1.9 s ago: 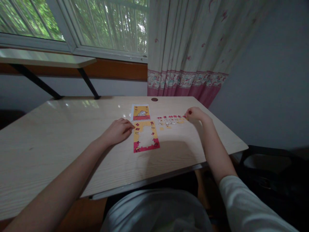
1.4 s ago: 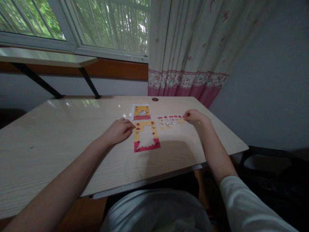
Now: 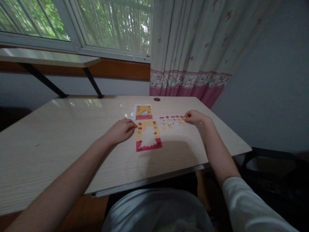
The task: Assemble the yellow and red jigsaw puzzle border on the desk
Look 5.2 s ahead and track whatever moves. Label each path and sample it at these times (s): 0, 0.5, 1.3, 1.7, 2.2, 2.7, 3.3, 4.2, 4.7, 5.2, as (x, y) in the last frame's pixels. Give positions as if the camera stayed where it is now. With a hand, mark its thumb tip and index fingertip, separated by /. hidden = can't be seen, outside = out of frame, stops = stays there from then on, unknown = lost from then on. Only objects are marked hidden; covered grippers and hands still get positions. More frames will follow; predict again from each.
small yellow and white jigsaw piece: (184, 120) (158, 122) (146, 127) (149, 126) (146, 129) (145, 133) stops
left hand: (134, 129)/(137, 129) (137, 129)/(140, 129) (142, 127)/(142, 130) (142, 125)/(142, 128) (138, 129)/(138, 125) (138, 129)/(138, 125) (141, 131)/(138, 125) (141, 131)/(137, 125) (139, 128)/(136, 124) (139, 128)/(136, 124)
right hand: (186, 121)/(185, 121) (159, 123)/(158, 120) (148, 127)/(148, 126) (151, 125)/(150, 126) (148, 128)/(149, 129) (146, 132)/(146, 132) (146, 131)/(146, 131) (147, 133)/(146, 133) (148, 133)/(146, 134) (150, 131)/(147, 130)

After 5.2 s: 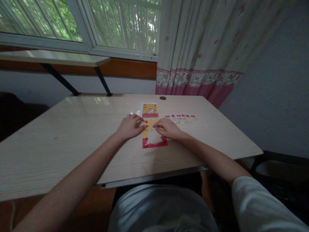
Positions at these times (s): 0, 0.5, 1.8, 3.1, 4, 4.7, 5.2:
small yellow jigsaw piece: hidden hidden (169, 127) (169, 127) (170, 126) (169, 127) (155, 125)
left hand: (146, 126)/(143, 122) (147, 128)/(144, 122) (142, 125)/(141, 121) (142, 124)/(142, 122) (143, 125)/(143, 122) (144, 125)/(144, 122) (153, 127)/(152, 127)
right hand: (156, 128)/(153, 128) (160, 126)/(159, 126) (193, 114)/(192, 115) (196, 120)/(198, 121) (171, 127)/(170, 127) (170, 129)/(169, 127) (154, 125)/(154, 123)

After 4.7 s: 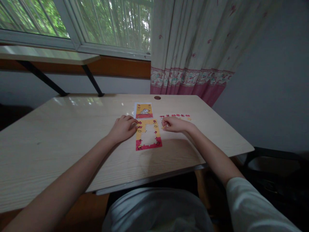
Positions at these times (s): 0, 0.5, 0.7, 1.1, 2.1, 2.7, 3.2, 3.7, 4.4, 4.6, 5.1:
small yellow jigsaw piece: (164, 128) (148, 126) (147, 128) (145, 126) (147, 126) stops
left hand: (137, 126)/(138, 124) (147, 128)/(146, 129) (145, 127)/(144, 128) (143, 125)/(143, 127) (139, 127)/(144, 125) (140, 128)/(145, 126) stops
right hand: (165, 129)/(163, 128) (148, 126)/(148, 125) (147, 127)/(147, 125) (147, 128)/(147, 125) (149, 126)/(148, 125) (148, 126)/(148, 125) (149, 126)/(149, 125) (149, 127)/(149, 127) (178, 116)/(177, 117) (183, 116)/(182, 117) (173, 129)/(173, 127)

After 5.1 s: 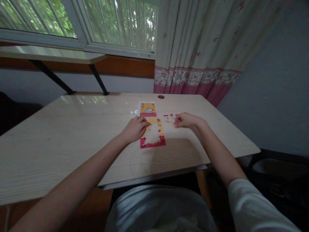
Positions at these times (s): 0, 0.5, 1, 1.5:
right hand: (176, 128)/(177, 126) (176, 128)/(175, 126) (180, 124)/(180, 123) (191, 122)/(190, 120)

